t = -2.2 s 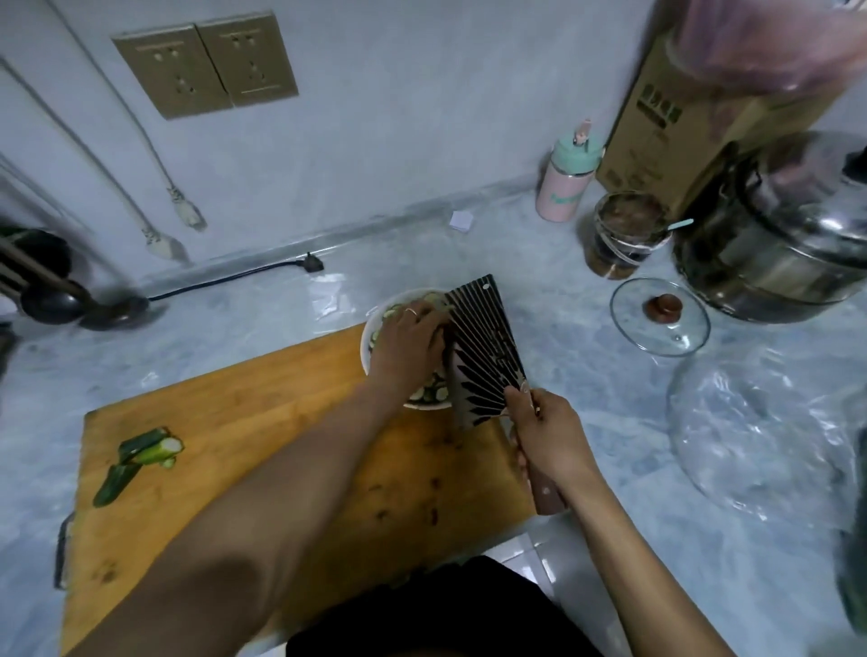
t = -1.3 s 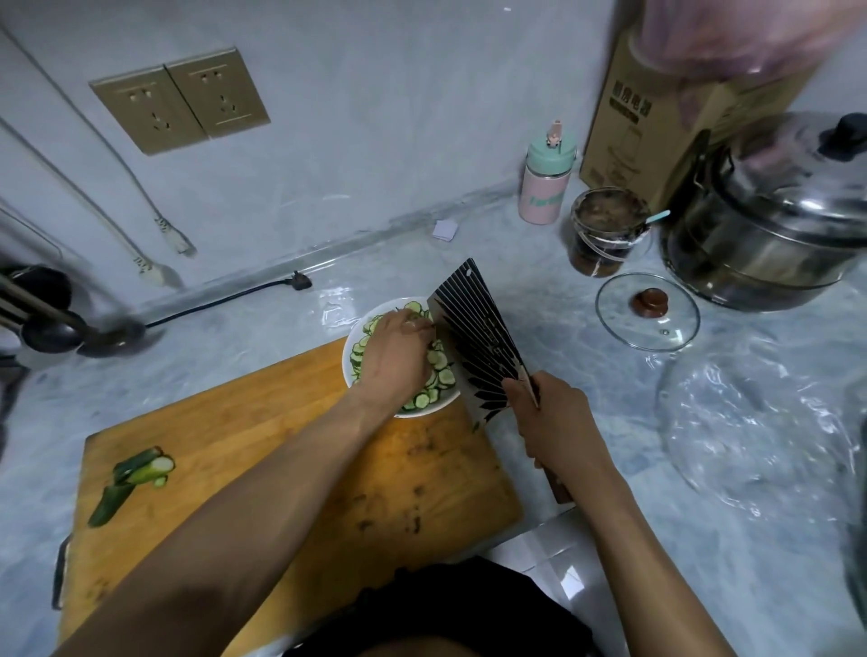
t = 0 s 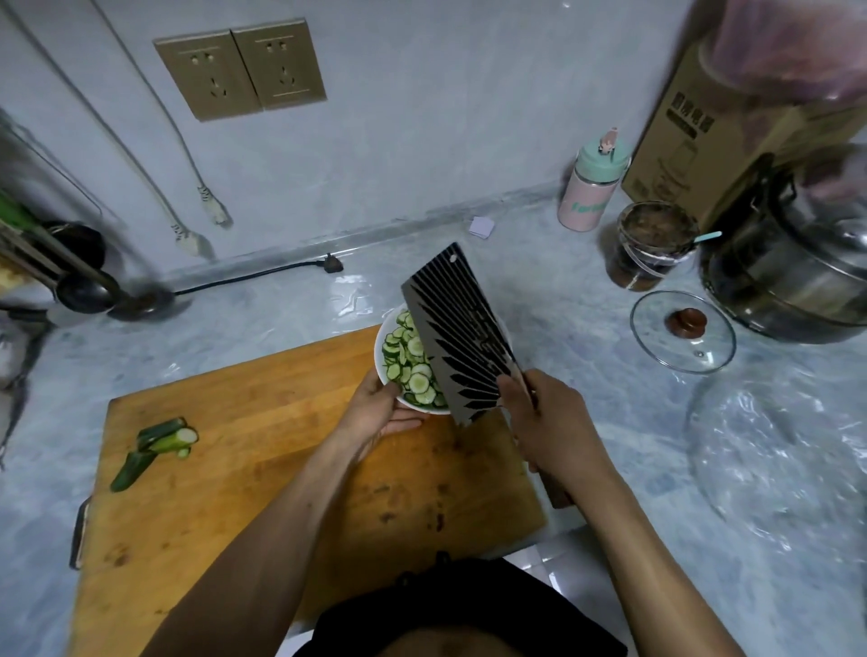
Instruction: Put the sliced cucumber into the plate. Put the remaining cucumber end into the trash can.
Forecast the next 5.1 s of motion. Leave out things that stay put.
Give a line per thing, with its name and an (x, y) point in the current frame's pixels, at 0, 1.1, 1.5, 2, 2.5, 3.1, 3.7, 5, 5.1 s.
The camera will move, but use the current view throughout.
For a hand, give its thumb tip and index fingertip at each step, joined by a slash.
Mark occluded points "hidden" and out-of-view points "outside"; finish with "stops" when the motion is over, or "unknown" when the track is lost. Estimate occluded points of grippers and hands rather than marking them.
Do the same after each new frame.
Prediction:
cleaver with black striped blade: (469, 347) (515, 307) (502, 320) (477, 343) (384, 396) (343, 400) (14, 505) (124, 487) (152, 486)
white plate of cucumber slices: (424, 359) (418, 271) (417, 265) stops
bunch of cucumber ends: (156, 446) (156, 446) (156, 446) (156, 446) (156, 446) (156, 446) (156, 446) (189, 434) (199, 431)
left hand: (399, 385)/(401, 370) (386, 304)/(388, 290) (392, 288)/(392, 281) (345, 326)/(355, 322) (272, 451)/(287, 445) (129, 516)/(136, 498) (48, 572)/(67, 551) (81, 502)/(92, 478) (80, 503)/(89, 476)
right hand: (502, 374)/(510, 406) (536, 330)/(530, 361) (522, 344)/(523, 376) (507, 378)/(514, 392) (400, 446)/(413, 410) (371, 455)/(377, 452) (46, 510)/(63, 557) (138, 512)/(152, 528) (165, 511)/(178, 523)

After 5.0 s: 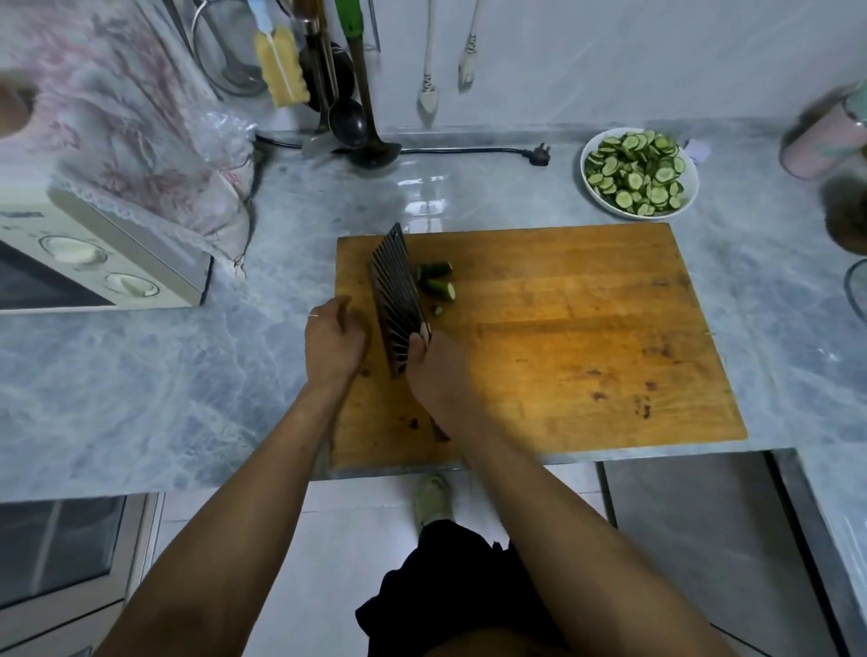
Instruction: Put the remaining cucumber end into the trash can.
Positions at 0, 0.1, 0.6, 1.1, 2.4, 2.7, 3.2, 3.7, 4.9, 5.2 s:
cleaver with black striped blade: (401, 309) (427, 314) (512, 306) (559, 333) (539, 333) (538, 332) (534, 330) (407, 399) (442, 331) (537, 321)
bunch of cucumber ends: (432, 282) (445, 281) (444, 288) (443, 283) (416, 341) (433, 344) (405, 333) (331, 361) (385, 348) (411, 344)
left hand: (348, 316)/(346, 299) (345, 316)/(344, 297) (459, 307)/(439, 262) (463, 286)/(439, 270) (429, 357)/(439, 315) (454, 358)/(444, 307) (432, 324)/(418, 336) (316, 333)/(330, 363) (378, 316)/(384, 349) (408, 312)/(414, 341)
right hand: (416, 332)/(414, 350) (443, 337)/(439, 351) (533, 336)/(530, 367) (581, 356)/(582, 383) (563, 357)/(571, 387) (565, 356)/(570, 385) (559, 356)/(565, 386) (446, 417)/(469, 437) (469, 354)/(476, 374) (559, 344)/(563, 362)

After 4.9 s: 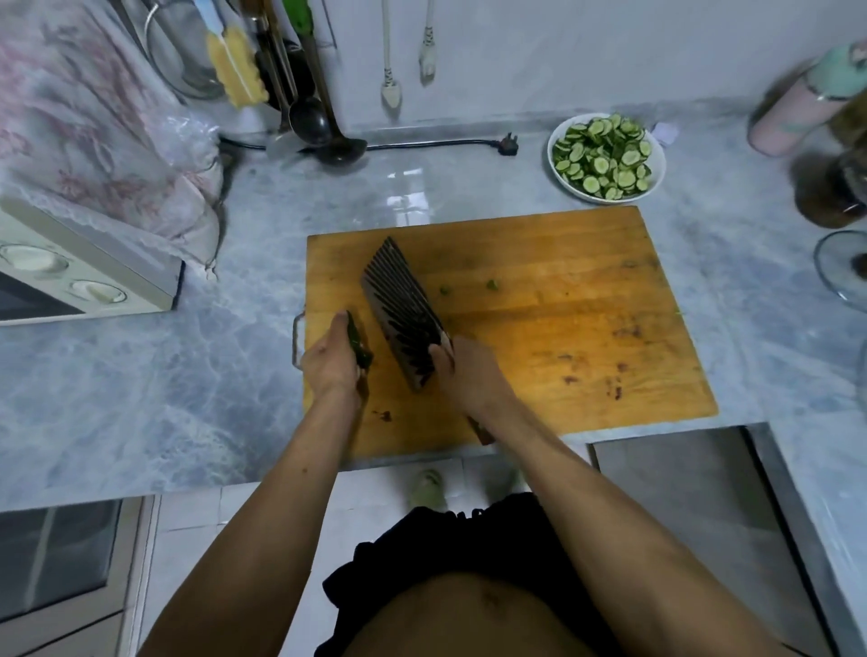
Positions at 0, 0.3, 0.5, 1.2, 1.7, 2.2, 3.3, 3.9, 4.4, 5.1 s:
cleaver with black striped blade: (409, 322) (504, 307) (522, 295) (560, 293) (685, 308) (600, 303) (515, 383) (545, 260) (560, 273) (489, 281)
bunch of cucumber ends: (356, 343) (385, 337) (431, 325) (480, 310) (515, 309) (513, 303) (380, 336) (403, 347) (407, 331) (389, 341)
left hand: (344, 310)/(351, 342) (373, 304)/(381, 333) (425, 291)/(425, 319) (477, 275)/(480, 303) (513, 270)/(522, 303) (513, 267)/(522, 296) (362, 305)/(377, 337) (389, 313)/(407, 340) (396, 298)/(407, 326) (374, 307)/(385, 343)
right hand: (436, 343)/(446, 363) (526, 330)/(531, 348) (552, 325)/(558, 343) (597, 350)/(590, 346) (718, 381)/(705, 371) (630, 365)/(627, 361) (561, 386)/(602, 388) (582, 284)/(593, 300) (589, 330)/(585, 316) (546, 301)/(533, 286)

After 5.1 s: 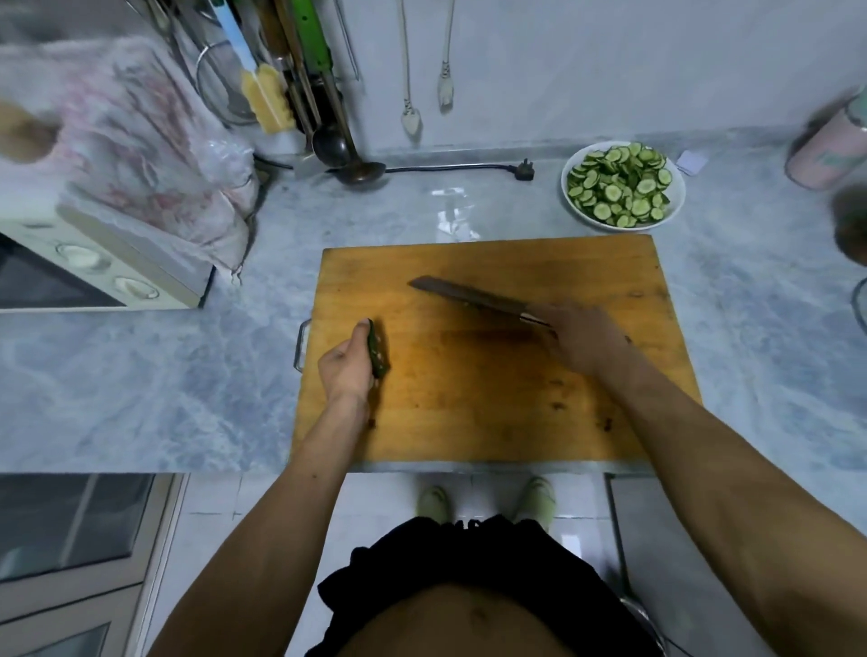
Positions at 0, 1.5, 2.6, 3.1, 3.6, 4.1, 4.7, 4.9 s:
cleaver with black striped blade: (481, 301) (565, 371) (472, 359) (483, 370) (506, 434) outside outside outside
bunch of cucumber ends: (375, 351) (385, 333) (434, 335) (454, 341) (489, 388) (553, 635) outside outside
tiny cucumber scraps: (471, 305) (457, 350) hidden hidden hidden hidden hidden hidden
left hand: (364, 318)/(370, 353) (398, 325)/(380, 330) (444, 321)/(437, 315) (468, 322)/(465, 322) (451, 377)/(488, 369) outside/(573, 640) outside outside
right hand: (534, 324)/(526, 309) (588, 393)/(581, 429) (492, 386)/(493, 420) (501, 396)/(501, 426) (528, 473)/(525, 508) outside outside outside

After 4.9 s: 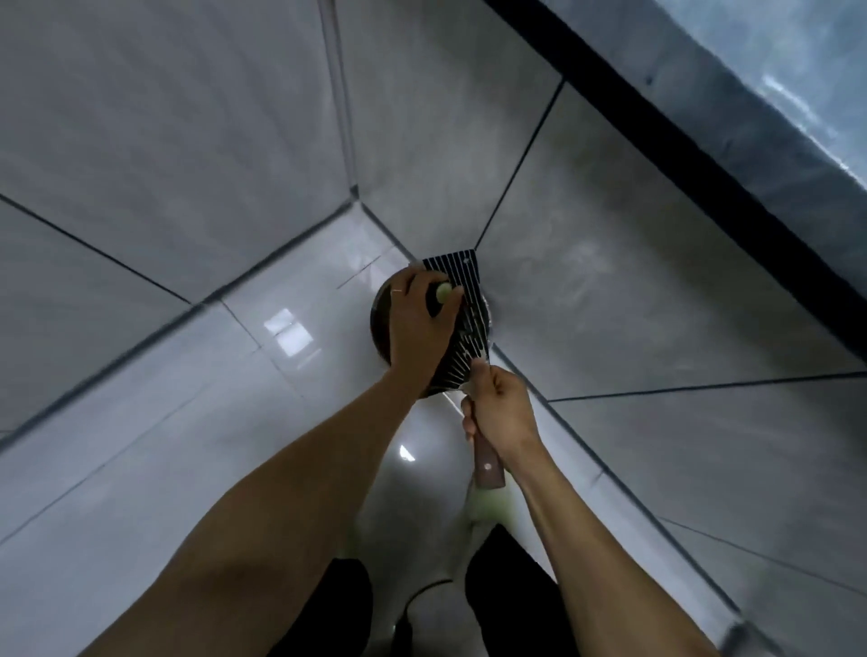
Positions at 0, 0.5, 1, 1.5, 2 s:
cleaver with black striped blade: (463, 333) (470, 330) (479, 329) (325, 180) hidden
bunch of cucumber ends: (438, 297) (429, 308) (422, 316) stops
left hand: (454, 289)/(442, 289) (420, 335)/(424, 302) (418, 332)/(425, 325) (50, 223)/(92, 192) unknown
right hand: (478, 359)/(471, 394) (489, 345)/(486, 373) (500, 339)/(502, 373) (393, 256)/(415, 336) unknown

